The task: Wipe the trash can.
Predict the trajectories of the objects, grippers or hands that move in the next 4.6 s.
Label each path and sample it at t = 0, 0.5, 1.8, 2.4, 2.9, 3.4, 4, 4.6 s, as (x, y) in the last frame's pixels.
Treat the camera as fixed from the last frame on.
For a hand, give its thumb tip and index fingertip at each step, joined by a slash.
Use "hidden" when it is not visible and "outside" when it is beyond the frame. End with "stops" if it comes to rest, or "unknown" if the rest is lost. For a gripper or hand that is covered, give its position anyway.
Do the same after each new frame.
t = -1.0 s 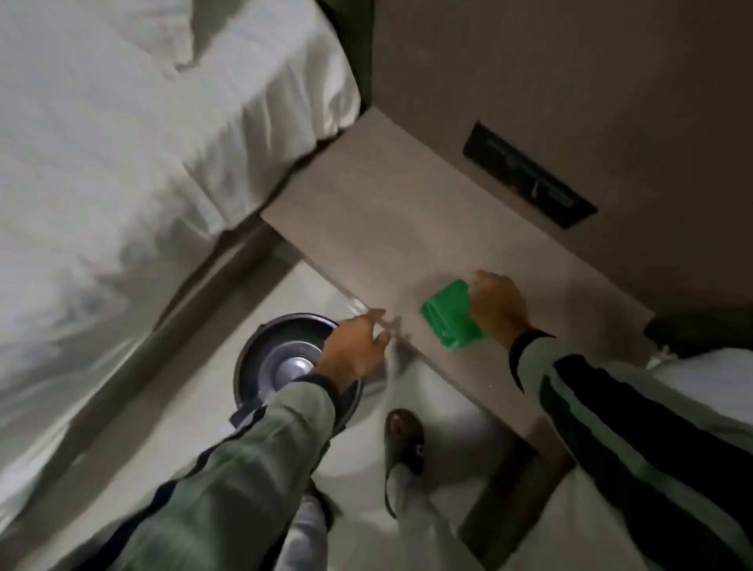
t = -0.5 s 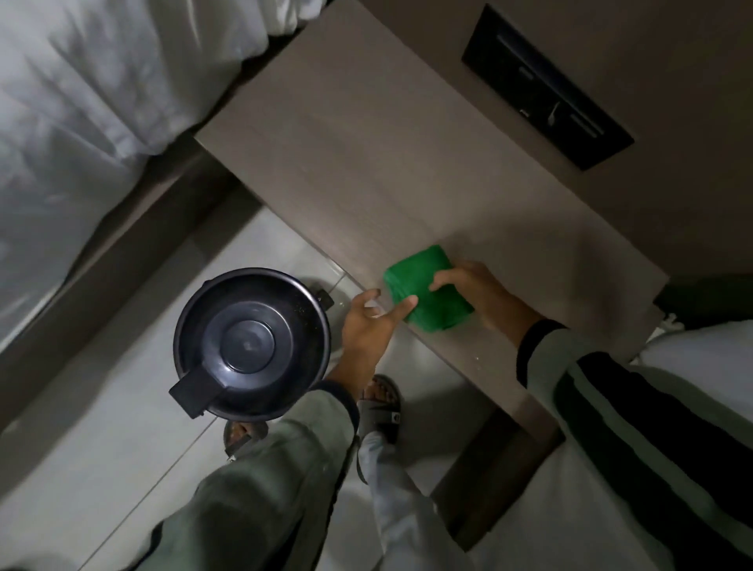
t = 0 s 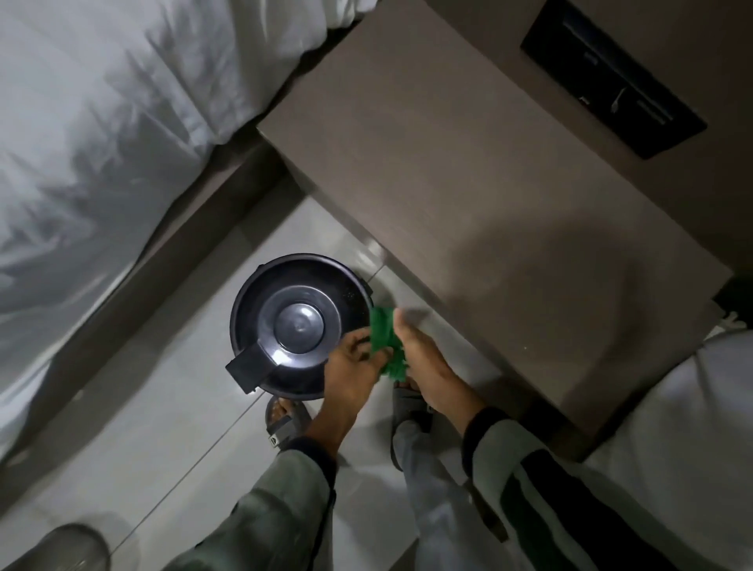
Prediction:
green rag: (385, 343) (429, 374) (252, 335) (292, 302) (301, 323) (294, 314) (262, 309) (319, 346)
black pedal trash can: (300, 327) (299, 322) (236, 369) (234, 338) (234, 335) (240, 317) (239, 305) (255, 318)
left hand: (384, 359)/(375, 341) (382, 285)/(315, 275) (234, 448)/(181, 366) (225, 356)/(180, 308) (227, 348)/(183, 301) (230, 300)/(194, 270) (228, 274)/(200, 263) (279, 325)/(222, 279)
right hand: (390, 312)/(376, 330) (426, 368)/(430, 362) (278, 352)/(254, 324) (299, 324)/(293, 290) (301, 341)/(309, 313) (300, 340)/(300, 304) (265, 338)/(270, 300) (323, 335)/(334, 332)

